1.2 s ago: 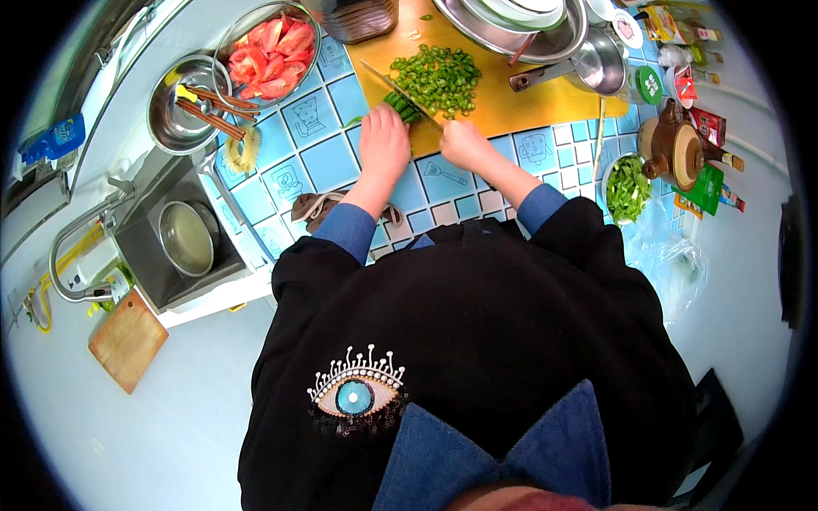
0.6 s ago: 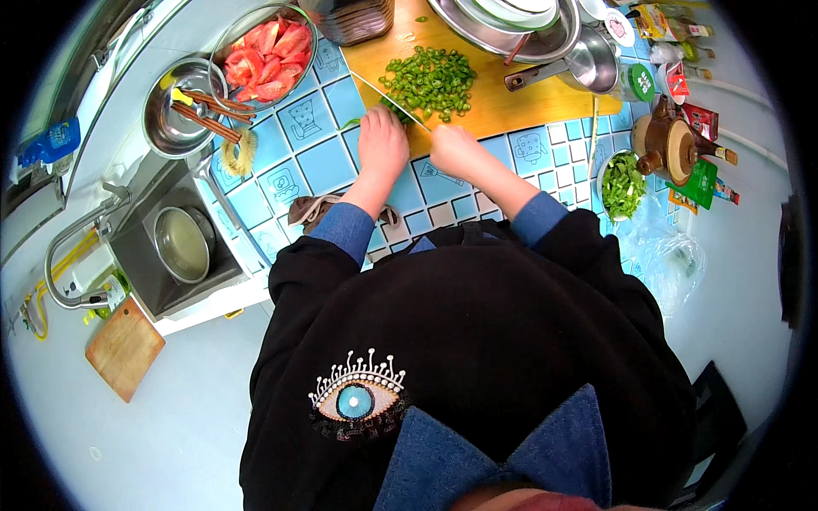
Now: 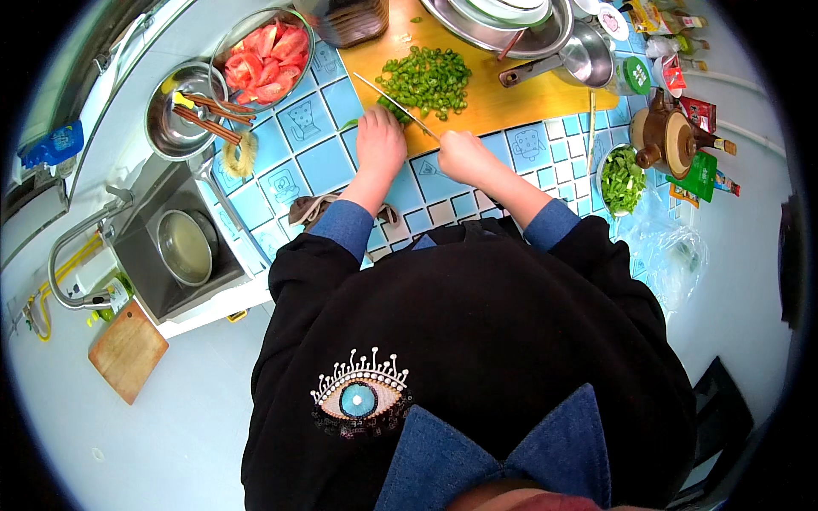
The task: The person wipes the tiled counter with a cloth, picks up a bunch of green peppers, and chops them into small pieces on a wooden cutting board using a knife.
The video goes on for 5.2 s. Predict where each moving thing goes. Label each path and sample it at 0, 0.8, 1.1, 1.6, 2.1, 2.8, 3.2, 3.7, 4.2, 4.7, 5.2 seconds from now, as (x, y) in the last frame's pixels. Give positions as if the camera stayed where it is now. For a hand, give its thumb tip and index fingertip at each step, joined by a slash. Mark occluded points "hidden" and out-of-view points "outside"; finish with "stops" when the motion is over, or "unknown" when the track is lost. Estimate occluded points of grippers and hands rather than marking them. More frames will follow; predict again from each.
steel kitchen knife: (395, 103) (393, 106) (387, 102) (392, 106) (390, 107) (398, 93) (411, 96) (411, 94) (404, 96) (403, 96) (398, 102)
bunch of green peppers: (389, 112) (388, 114) (388, 116) (385, 115) (385, 117) (376, 122) (378, 129) (383, 120) (392, 112) stops
left hand: (398, 126)/(387, 116) (396, 127)/(387, 116) (396, 129)/(384, 113) (398, 129)/(377, 107) (397, 129)/(384, 113) (386, 132)/(369, 106) (391, 139)/(364, 110) (386, 137)/(371, 113) (401, 125)/(377, 100) (404, 125)/(401, 112) (403, 125)/(401, 113)
right hand: (445, 154)/(448, 155) (445, 156)/(446, 157) (429, 145)/(434, 146) (440, 156)/(447, 159) (440, 153)/(441, 154) (432, 138)/(436, 146) (444, 140)/(447, 149) (444, 138)/(445, 144) (440, 139)/(445, 140) (446, 142)/(449, 142) (452, 149)/(453, 150)

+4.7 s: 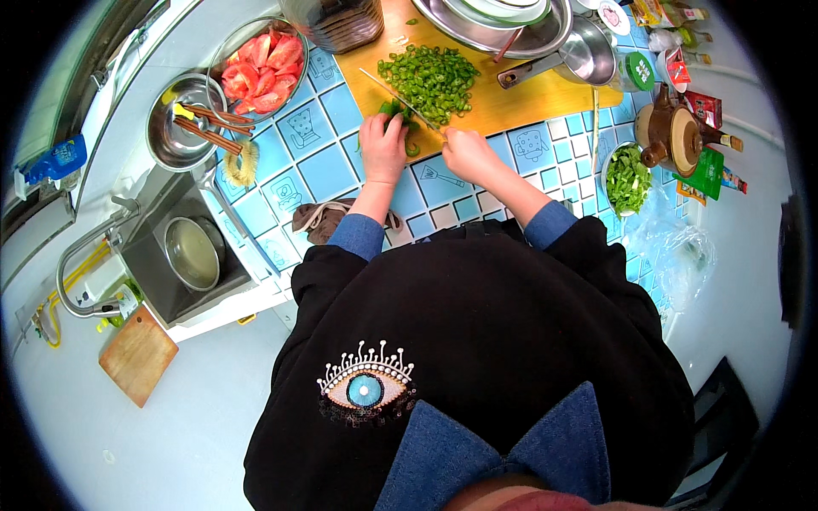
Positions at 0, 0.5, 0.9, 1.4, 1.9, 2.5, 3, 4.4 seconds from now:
steel kitchen knife: (401, 100) (397, 106) (395, 99) (395, 104) (404, 116) (394, 101) (389, 110) (391, 117)
right hand: (447, 145)/(450, 145) (452, 152)/(454, 153) (441, 135)/(442, 135) (444, 146)/(447, 146) (463, 160)/(465, 162) (445, 145)/(447, 147) (437, 147)/(438, 147) (445, 161)/(447, 160)

